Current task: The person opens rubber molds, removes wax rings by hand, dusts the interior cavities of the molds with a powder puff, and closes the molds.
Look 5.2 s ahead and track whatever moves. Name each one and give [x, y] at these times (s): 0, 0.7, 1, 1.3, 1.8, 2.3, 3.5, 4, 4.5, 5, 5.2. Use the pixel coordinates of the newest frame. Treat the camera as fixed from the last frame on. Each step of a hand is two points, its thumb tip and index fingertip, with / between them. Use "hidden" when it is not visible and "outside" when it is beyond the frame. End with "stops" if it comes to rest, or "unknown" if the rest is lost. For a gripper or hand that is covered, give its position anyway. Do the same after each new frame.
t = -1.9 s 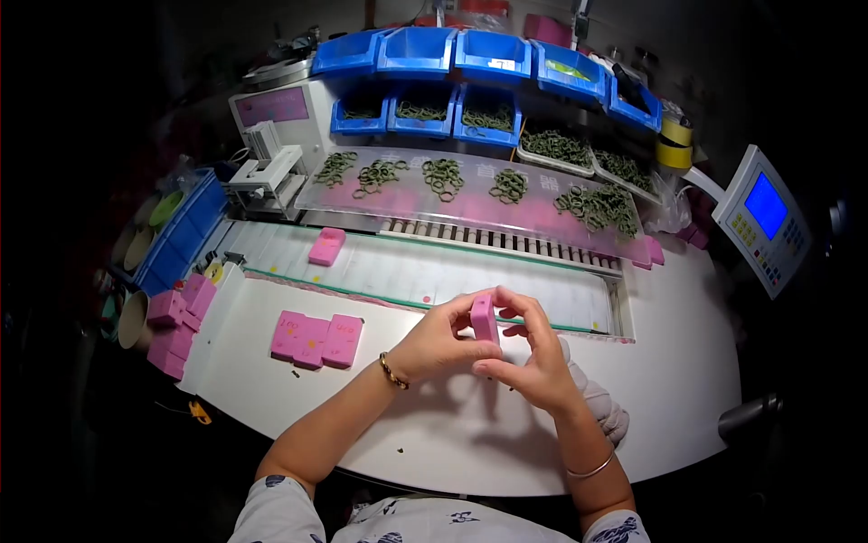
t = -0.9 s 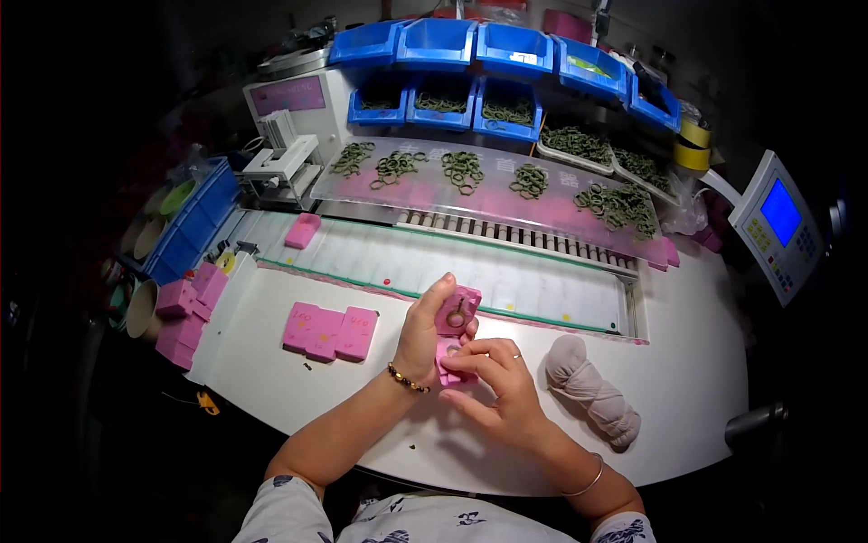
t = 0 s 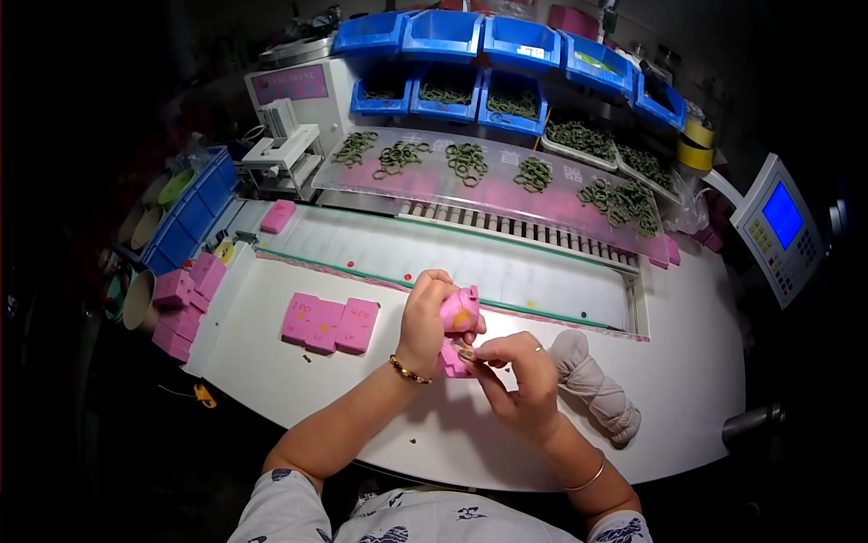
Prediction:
pink rubber mold: [458, 330] [481, 373] [476, 379] [444, 355] [516, 173] [512, 334] [464, 333] [472, 339] [503, 348] [501, 332] [447, 291]
cloth powder puff: [595, 387] [595, 387] [595, 387] [595, 387] [589, 374] [584, 377] [604, 382] [565, 389] [609, 395] stops
green wax ring: [465, 354] [509, 317] [507, 318] [481, 295] hidden hidden hidden hidden hidden hidden hidden
left hand: [450, 276]/[453, 288] [507, 331]/[511, 328] [505, 333]/[510, 328] [480, 315]/[477, 315] [531, 140]/[530, 160] [489, 274]/[513, 298] [450, 270]/[459, 283] [459, 288]/[458, 283] [493, 316]/[489, 315] [485, 344]/[465, 311] [455, 309]/[440, 277]
right hand: [478, 364]/[484, 351] [514, 343]/[526, 342] [509, 347]/[514, 345] [519, 368]/[524, 357] [569, 384]/[585, 347] [586, 400]/[577, 349] [612, 398]/[591, 370] [570, 414]/[541, 388] [541, 382]/[547, 336] [504, 324]/[516, 315] [464, 309]/[477, 286]

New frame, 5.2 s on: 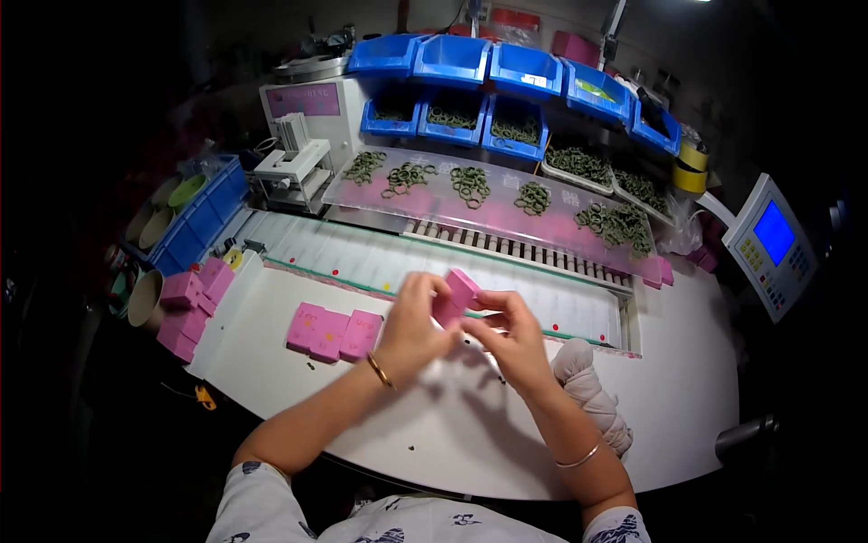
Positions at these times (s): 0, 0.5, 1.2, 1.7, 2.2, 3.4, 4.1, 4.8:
pink rubber mold: [454, 299] [376, 245] [280, 223] stops
pink rubber mold: [359, 335] [353, 343] [522, 332] [523, 325] [516, 360] [465, 338] [483, 380] [494, 382]
green wax ring: hidden hidden hidden [540, 330] hidden [486, 354] [507, 326] [514, 335]
left hand: [456, 322]/[443, 291] [386, 262]/[371, 244] [525, 367]/[537, 312] [509, 343]/[506, 286] [511, 336]/[519, 337] [453, 287]/[470, 309] [504, 339]/[509, 345] [506, 347]/[510, 345]
right hand: [465, 322]/[477, 302] [356, 371]/[360, 316] [502, 371]/[528, 310] [546, 331]/[557, 294] [523, 353]/[513, 321] [507, 364]/[509, 358] [519, 359]/[523, 358] [521, 353]/[518, 355]

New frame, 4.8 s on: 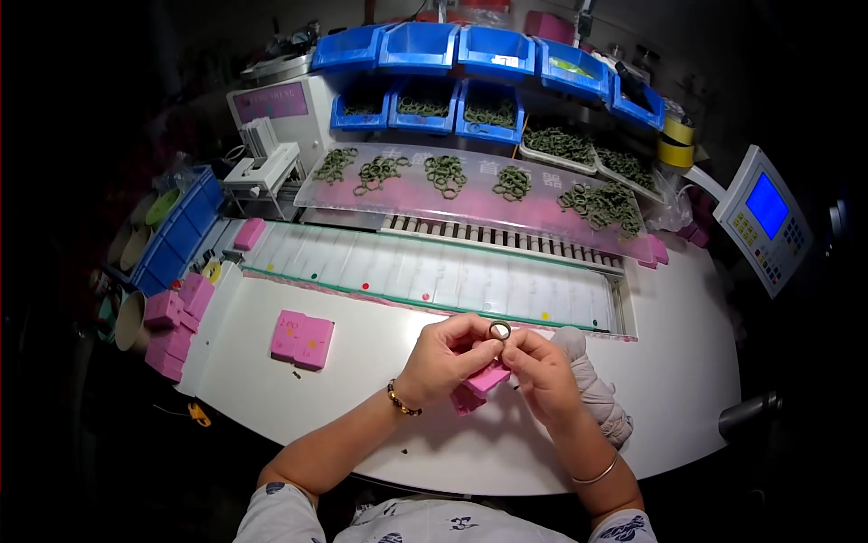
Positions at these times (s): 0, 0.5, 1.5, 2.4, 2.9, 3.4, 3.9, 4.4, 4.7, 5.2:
pink rubber mold: [479, 384] [440, 351] [476, 369] [471, 346] [431, 319] [482, 360] [463, 326] [373, 248] [249, 233] [249, 233]
pink rubber mold: [313, 342] [313, 342] [313, 342] [313, 342] [313, 342] [313, 342] [313, 342] [313, 342] [319, 344] [502, 365]
cloth powder puff: [595, 391] [595, 391] [637, 314] [498, 420] [590, 373] [609, 397] stops
left hand: [491, 344]/[496, 342] [483, 336]/[473, 341] [463, 309]/[496, 325] [492, 326]/[496, 297] [430, 274]/[450, 287] [478, 348]/[477, 335] [461, 357]/[451, 323] [389, 265]/[363, 244] [326, 369]/[340, 308] [502, 392]/[531, 318]
right hand: [508, 349]/[505, 352] [543, 387]/[556, 380] [625, 345]/[625, 300] [524, 439]/[485, 415] [596, 391]/[586, 356] [493, 363]/[504, 343] [504, 344]/[512, 305] [494, 360]/[500, 321] [495, 359]/[497, 325] [510, 352]/[502, 324]

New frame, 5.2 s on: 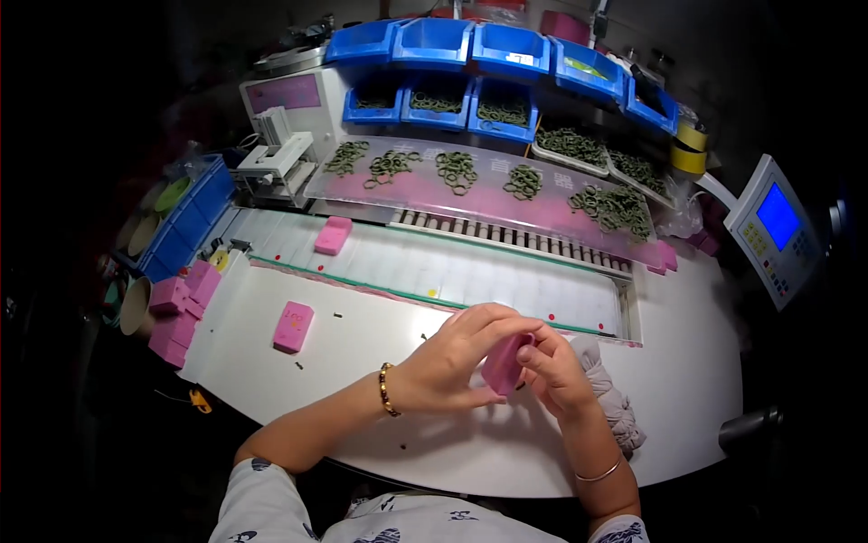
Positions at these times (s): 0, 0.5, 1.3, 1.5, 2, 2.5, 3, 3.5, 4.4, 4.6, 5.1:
pink rubber mold: [505, 364] [524, 340] [487, 367] [474, 366] [470, 366] [476, 397] [487, 395] [472, 301] [497, 362] [509, 367] [500, 386]
cloth powder puff: [610, 400] [610, 400] [610, 400] [610, 400] [610, 400] [610, 400] [610, 400] [610, 400] [620, 355] [599, 368] [531, 396]
green wax ring: hidden [520, 351] [484, 356] [473, 363] [467, 368] [509, 334] [504, 344] hidden hidden hidden hidden
left hand: [504, 392]/[536, 318] [510, 362]/[520, 304] [492, 319]/[499, 334] [472, 315]/[482, 334] [456, 313]/[461, 314] [506, 334]/[512, 336] [508, 353]/[508, 350] [502, 283]/[494, 289] [489, 302]/[516, 323] [499, 308]/[528, 320] [503, 321]/[523, 313]
right hand: [514, 351]/[507, 323] [533, 358]/[535, 310] [484, 382]/[520, 301] [481, 376]/[529, 306] [486, 376]/[489, 345] [521, 351]/[536, 345] [524, 354]/[525, 366] [542, 399]/[552, 400] [611, 368]/[610, 323] [586, 382]/[570, 344] [527, 420]/[498, 390]

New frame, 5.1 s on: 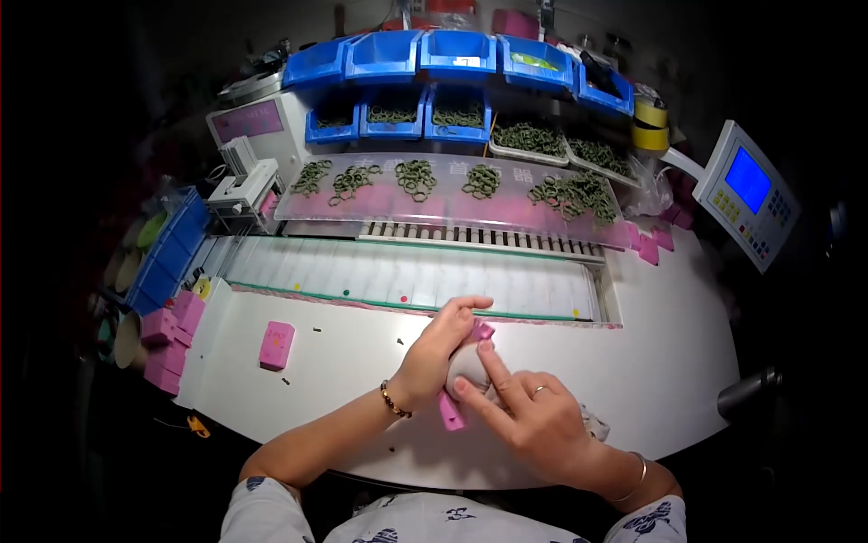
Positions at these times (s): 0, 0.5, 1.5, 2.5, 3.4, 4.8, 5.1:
pink rubber mold: [461, 379] [446, 338] [475, 334] [230, 242] stops
pink rubber mold: [277, 345] [277, 345] [277, 345] [277, 345] [477, 347] [447, 365] [449, 368]
cloth powder puff: [495, 386] [510, 405] [591, 389] stops
left hand: [467, 318]/[489, 308] [418, 294]/[432, 283] [466, 348]/[446, 321] [345, 299]/[311, 265] [483, 377]/[500, 297] [437, 318]/[433, 318] [440, 322]/[437, 317]
right hand: [503, 411]/[468, 384] [513, 429]/[485, 410] [485, 340]/[495, 328] [472, 354]/[474, 323] [477, 367]/[477, 321] [463, 358]/[463, 319] [462, 361]/[460, 330]

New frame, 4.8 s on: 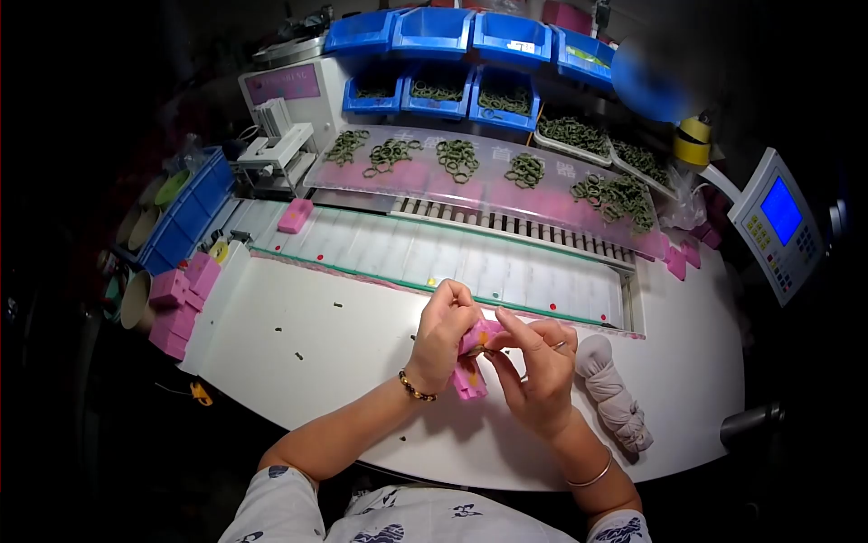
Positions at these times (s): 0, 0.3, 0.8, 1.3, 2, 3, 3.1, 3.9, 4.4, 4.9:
pink rubber mold: [473, 357] [475, 360] [466, 365] [477, 383] [485, 354] [472, 378] [463, 373] [174, 265] [413, 324] [499, 399]
cloth powder puff: [613, 395] [613, 395] [613, 395] [613, 395] [613, 395] [613, 395] [613, 395] [613, 395] [590, 379] [531, 394]
green wax ring: [476, 349] [480, 352] [524, 317] [510, 321] [503, 325] [507, 319] [496, 310] hidden hidden hidden
left hand: [471, 307]/[467, 307] [474, 311]/[471, 306] [471, 289]/[488, 311] [503, 339]/[507, 341] [491, 335]/[498, 324] [502, 335]/[498, 339] [491, 328]/[487, 333] [137, 252]/[156, 253] [392, 272]/[425, 286] [504, 322]/[530, 322]
right hand: [495, 352]/[503, 312] [493, 355]/[499, 323] [534, 339]/[540, 336] [516, 355]/[517, 355] [517, 349]/[519, 342] [533, 328]/[528, 314] [533, 328]/[529, 315] [575, 350]/[574, 337] [589, 393]/[596, 336] [539, 400]/[520, 358]

